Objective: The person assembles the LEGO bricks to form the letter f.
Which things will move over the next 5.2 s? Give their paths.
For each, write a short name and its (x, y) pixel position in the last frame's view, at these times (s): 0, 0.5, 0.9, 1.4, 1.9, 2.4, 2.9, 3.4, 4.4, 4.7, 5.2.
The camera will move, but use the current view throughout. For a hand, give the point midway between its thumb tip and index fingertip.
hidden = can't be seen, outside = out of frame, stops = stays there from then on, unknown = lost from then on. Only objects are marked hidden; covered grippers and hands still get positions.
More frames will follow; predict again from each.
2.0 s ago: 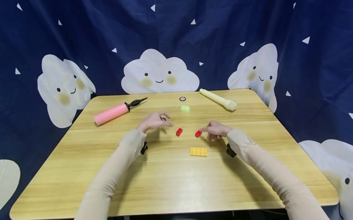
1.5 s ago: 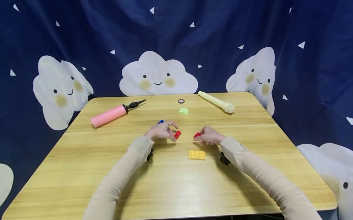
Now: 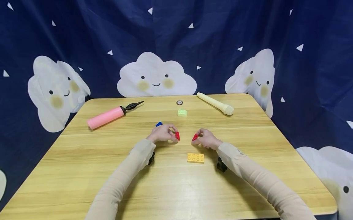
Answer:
red LEGO brick: (195, 137) (191, 132) (183, 133) (181, 134) stops
right hand: (193, 140) (189, 134) (181, 136) (178, 138) (178, 138) (178, 139) (178, 140) (180, 140) (197, 160) (197, 161) (194, 159)

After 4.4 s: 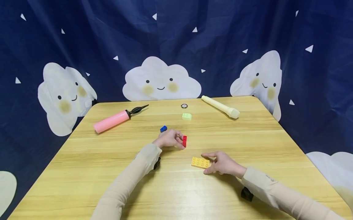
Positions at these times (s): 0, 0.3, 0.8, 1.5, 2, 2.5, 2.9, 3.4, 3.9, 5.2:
yellow LEGO plate: (201, 163) (201, 163) (196, 160) (190, 138) (186, 138) stops
left hand: (183, 145) (183, 146) (183, 146) (183, 145) (184, 142) (184, 143) (185, 140) (185, 140) (185, 140) (165, 130)
right hand: (202, 165) (202, 166) (199, 163) (192, 138) (188, 139) stops

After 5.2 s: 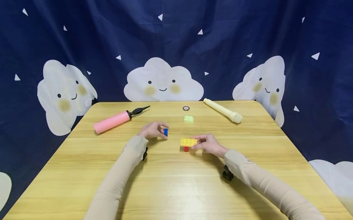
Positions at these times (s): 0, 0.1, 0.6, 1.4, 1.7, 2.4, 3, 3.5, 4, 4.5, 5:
blue LEGO brick: (166, 132) (166, 132) (168, 131) (186, 137) stops
left hand: (167, 133) (167, 134) (168, 132) (186, 140) stops

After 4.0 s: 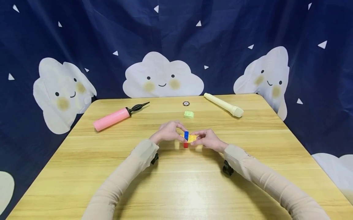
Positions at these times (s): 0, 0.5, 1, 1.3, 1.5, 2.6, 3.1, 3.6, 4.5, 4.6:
right hand: (190, 140) (190, 140) (190, 140) (190, 140) (190, 140) (189, 141) (189, 140) (197, 136) (194, 117) (194, 116)

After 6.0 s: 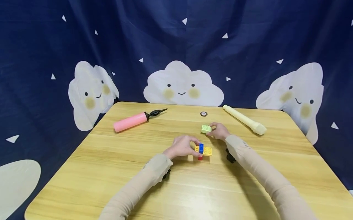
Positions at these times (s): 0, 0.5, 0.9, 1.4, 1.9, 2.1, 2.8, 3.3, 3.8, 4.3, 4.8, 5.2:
light green LEGO brick: (206, 129) (208, 132) (207, 138) (207, 141) stops
right hand: (207, 131) (208, 134) (207, 140) (207, 142) (207, 146) (206, 146) (207, 146) (207, 147) (207, 147) (209, 147) (208, 153) (208, 153)

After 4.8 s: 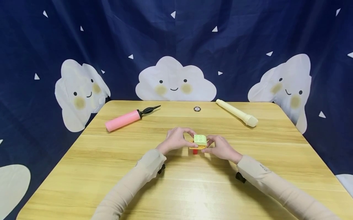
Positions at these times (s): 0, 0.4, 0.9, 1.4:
yellow LEGO plate: (199, 148) (199, 146) (199, 146) (200, 139)
blue LEGO brick: hidden (196, 145) (196, 145) (197, 136)
light green LEGO brick: (200, 139) (200, 139) (201, 139) (201, 130)
right hand: (202, 148) (202, 148) (202, 147) (203, 139)

